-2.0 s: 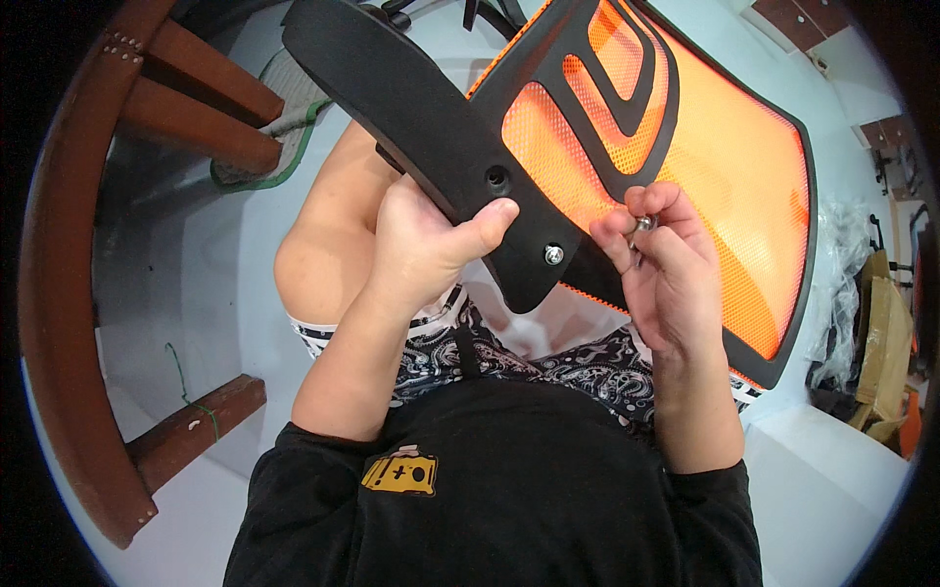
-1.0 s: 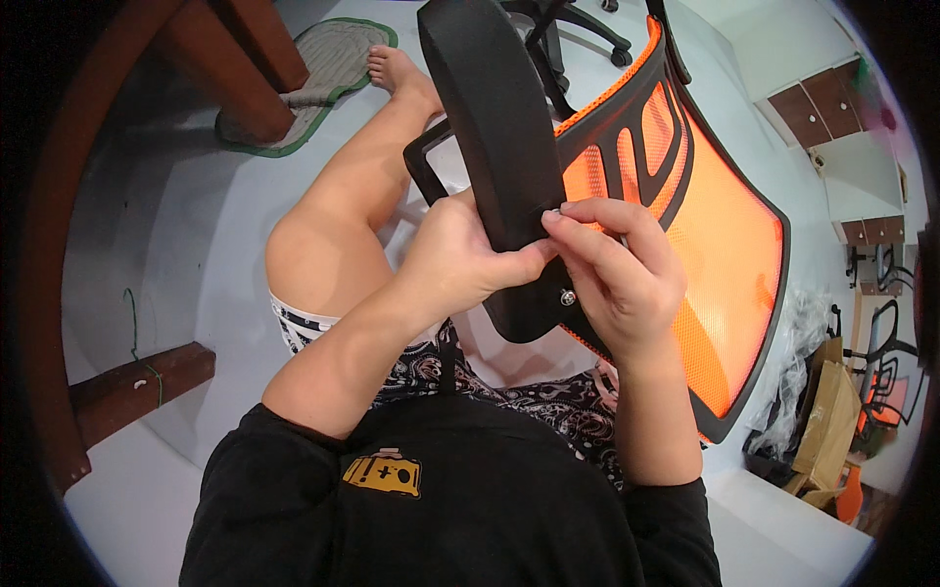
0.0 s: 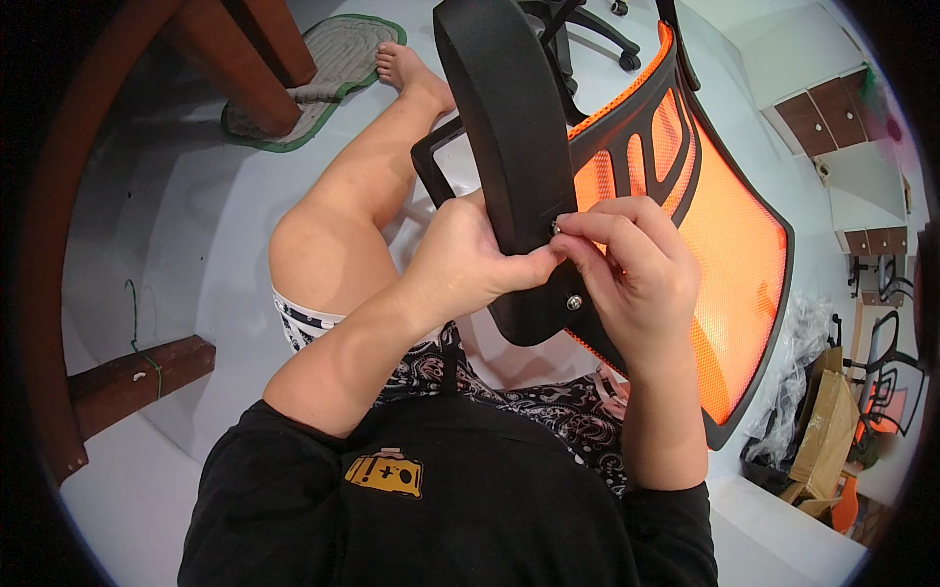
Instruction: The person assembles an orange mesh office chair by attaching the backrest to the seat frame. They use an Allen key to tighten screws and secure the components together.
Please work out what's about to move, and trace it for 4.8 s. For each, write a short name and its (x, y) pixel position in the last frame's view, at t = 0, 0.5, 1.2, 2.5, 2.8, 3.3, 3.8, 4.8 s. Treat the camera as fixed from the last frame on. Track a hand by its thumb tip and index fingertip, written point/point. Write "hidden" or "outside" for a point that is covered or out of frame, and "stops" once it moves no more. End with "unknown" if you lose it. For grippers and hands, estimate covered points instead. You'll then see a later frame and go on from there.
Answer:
orange mesh chair backrest: (696, 217) (692, 218) (697, 218) hidden (679, 232) stops
silver Allen key: hidden hidden hidden (582, 305) (583, 306) (565, 333) (553, 329) (574, 327)
right hand: (569, 243)/(574, 224) (568, 241)/(580, 230) (574, 240)/(585, 234) (595, 324)/(592, 308) (583, 326)/(591, 306) (554, 340)/(573, 310) (538, 349)/(570, 310) (575, 335)/(590, 305)

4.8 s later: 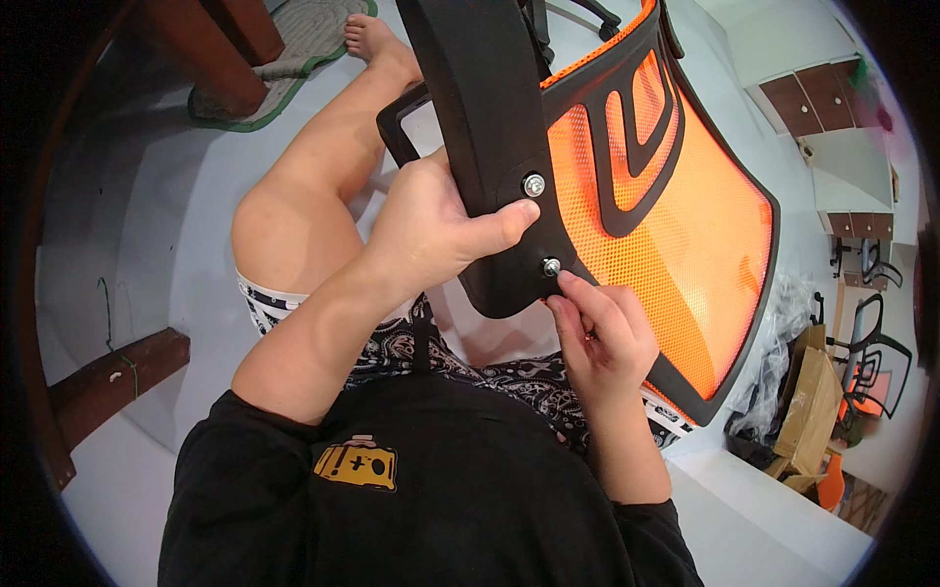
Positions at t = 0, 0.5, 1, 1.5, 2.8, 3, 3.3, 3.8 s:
silver Allen key: (549, 299) (542, 302) (536, 252) (540, 229) (559, 273) (554, 294) (549, 308) (523, 286)
right hand: (552, 307)/(566, 275) (537, 330)/(562, 282) (536, 263)/(557, 224) (544, 252)/(549, 228) (549, 295)/(564, 271) (551, 315)/(557, 275) (551, 335)/(561, 278) (544, 294)/(559, 265)

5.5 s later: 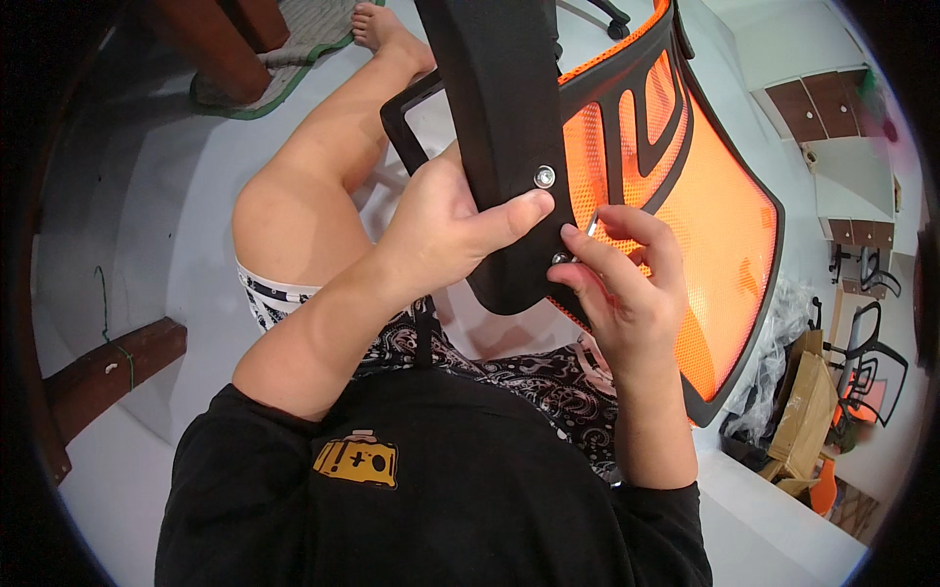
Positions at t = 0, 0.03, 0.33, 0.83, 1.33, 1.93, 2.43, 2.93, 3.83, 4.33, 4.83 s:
silver Allen key: (590, 229) (590, 227) (582, 256) (582, 263) (572, 272) (569, 272) (567, 290) (537, 260) (578, 243) (581, 258) (573, 269)
left hand: (544, 200)/(538, 146) (544, 199)/(537, 144) (547, 201)/(538, 145) (548, 198)/(540, 149) (548, 199)/(542, 149) (546, 194)/(536, 146) (506, 194)/(526, 142) (504, 178)/(523, 147) (508, 178)/(522, 146) stops
right hand: (558, 274)/(578, 233) (558, 274)/(579, 234) (556, 276)/(592, 240) (582, 272)/(604, 263) (574, 296)/(585, 275) (578, 331)/(571, 283) (558, 328)/(574, 286) (513, 273)/(570, 249) (557, 265)/(591, 215) (574, 279)/(613, 235) (560, 271)/(601, 293)

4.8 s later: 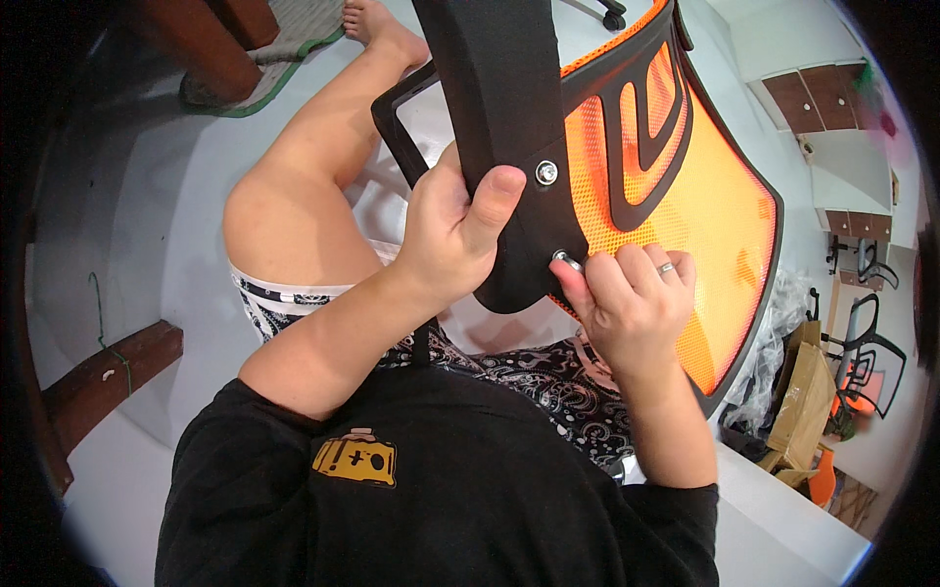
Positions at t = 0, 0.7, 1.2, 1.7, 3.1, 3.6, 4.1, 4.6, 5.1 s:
black chair armrest: (502, 94) (485, 85) (469, 80) (477, 80) (462, 77) (475, 77) (477, 79) (475, 80) (487, 83)
orange mesh chair backrest: (673, 191) (696, 190) (685, 217) (686, 215) (688, 189) (693, 183) (693, 184) (694, 185) (704, 148)
silver Allen key: (573, 264) (571, 288) (536, 259) (507, 276) (623, 192) (558, 257) (583, 203) (594, 177) (572, 181)
left hand: (509, 168)/(523, 137) (501, 170)/(519, 130) (485, 173)/(514, 155) (494, 170)/(522, 150) (529, 206)/(515, 155) (534, 234)/(517, 140) (540, 240)/(521, 146) (540, 235)/(516, 145) (541, 237)/(520, 158)
right hand: (559, 266)/(602, 288) (587, 328)/(600, 268) (501, 270)/(553, 222) (509, 286)/(542, 277) (617, 216)/(602, 195) (568, 229)/(553, 180) (538, 197)/(566, 186) (597, 189)/(592, 165) (593, 183)/(577, 170)

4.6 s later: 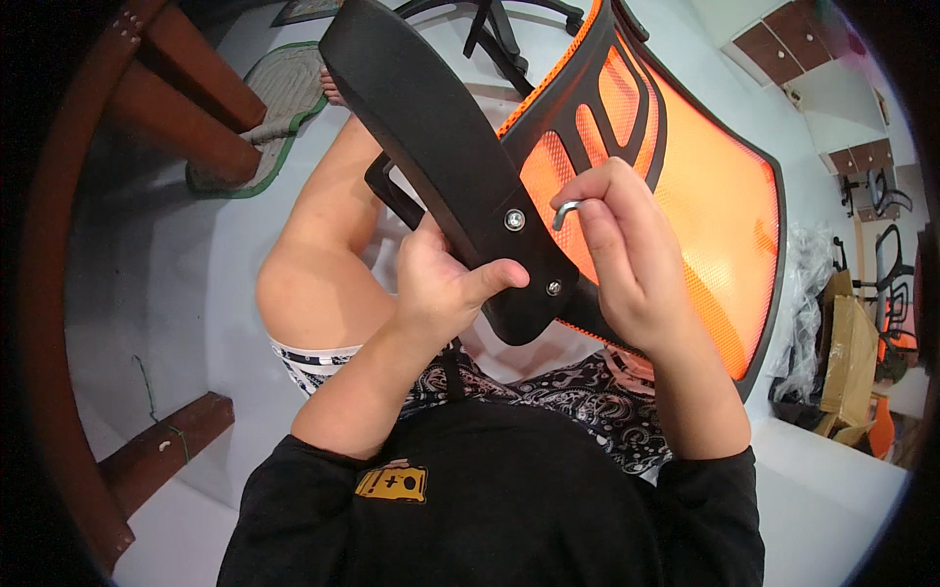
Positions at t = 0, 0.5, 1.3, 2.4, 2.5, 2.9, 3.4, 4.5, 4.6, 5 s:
black chair armrest: (441, 147) (454, 144) (471, 141) (474, 142) (473, 142) (471, 144) (459, 145) (452, 146) (453, 146) (445, 142)
orange mesh chair backrest: (662, 191) (664, 152) (661, 115) (632, 87) (637, 91) (640, 149) (652, 172) (711, 186) (666, 146) (666, 165)
silver Allen key: (567, 208) (549, 217) (544, 213) (542, 209) (541, 209) (550, 224) (536, 249) (619, 180) (641, 194) (626, 235)
left hand: (525, 276)/(495, 193) (529, 276)/(503, 202) (537, 275)/(510, 200) (543, 280)/(508, 198) (540, 280)/(508, 198) (541, 288)/(506, 199) (526, 303)/(505, 201) (519, 256)/(500, 203) (525, 245)/(502, 197) (522, 230)/(448, 165)
right hand: (573, 219)/(562, 199) (569, 213)/(550, 207) (563, 198)/(560, 195) (564, 195)/(554, 188) (559, 204)/(555, 190) (558, 241)/(569, 219) (536, 291)/(547, 245) (635, 162)/(617, 158) (666, 175)/(633, 170) (642, 215)/(627, 217)

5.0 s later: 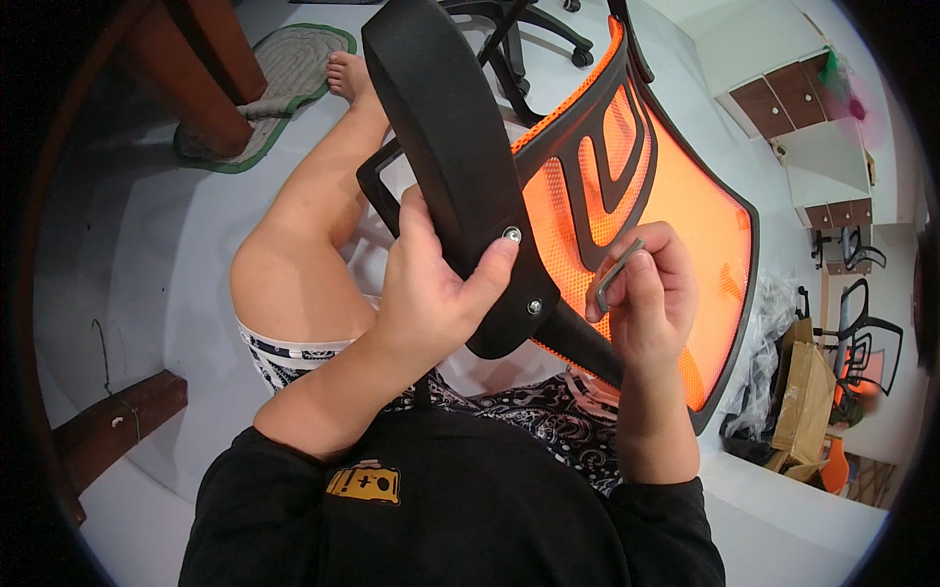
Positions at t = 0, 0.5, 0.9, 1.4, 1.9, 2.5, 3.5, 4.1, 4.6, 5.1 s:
orange mesh chair backrest: (661, 208) (661, 207) (667, 207) (673, 208) (687, 205) (690, 201) (645, 218) (650, 208) (649, 215) (648, 218)
silver Allen key: (615, 267) (634, 261) (565, 218) (537, 235) (532, 233) (534, 236) (540, 258) (532, 270) (518, 277) (497, 254)
left hand: (518, 250)/(456, 177) (522, 247)/(449, 155) (509, 252)/(453, 169) (509, 263)/(479, 203) (503, 269)/(481, 214) (499, 271)/(483, 220) (502, 279)/(478, 224) (474, 281)/(470, 212) (466, 263)/(472, 216) (419, 233)/(473, 219)
right hand: (632, 251)/(618, 251) (631, 255)/(635, 242) (576, 233)/(577, 205) (558, 232)/(548, 216) (555, 225)/(543, 213) (559, 225)/(541, 218) (547, 293)/(556, 276) (534, 316)/(561, 232) (504, 335)/(539, 199) (447, 284)/(547, 167)

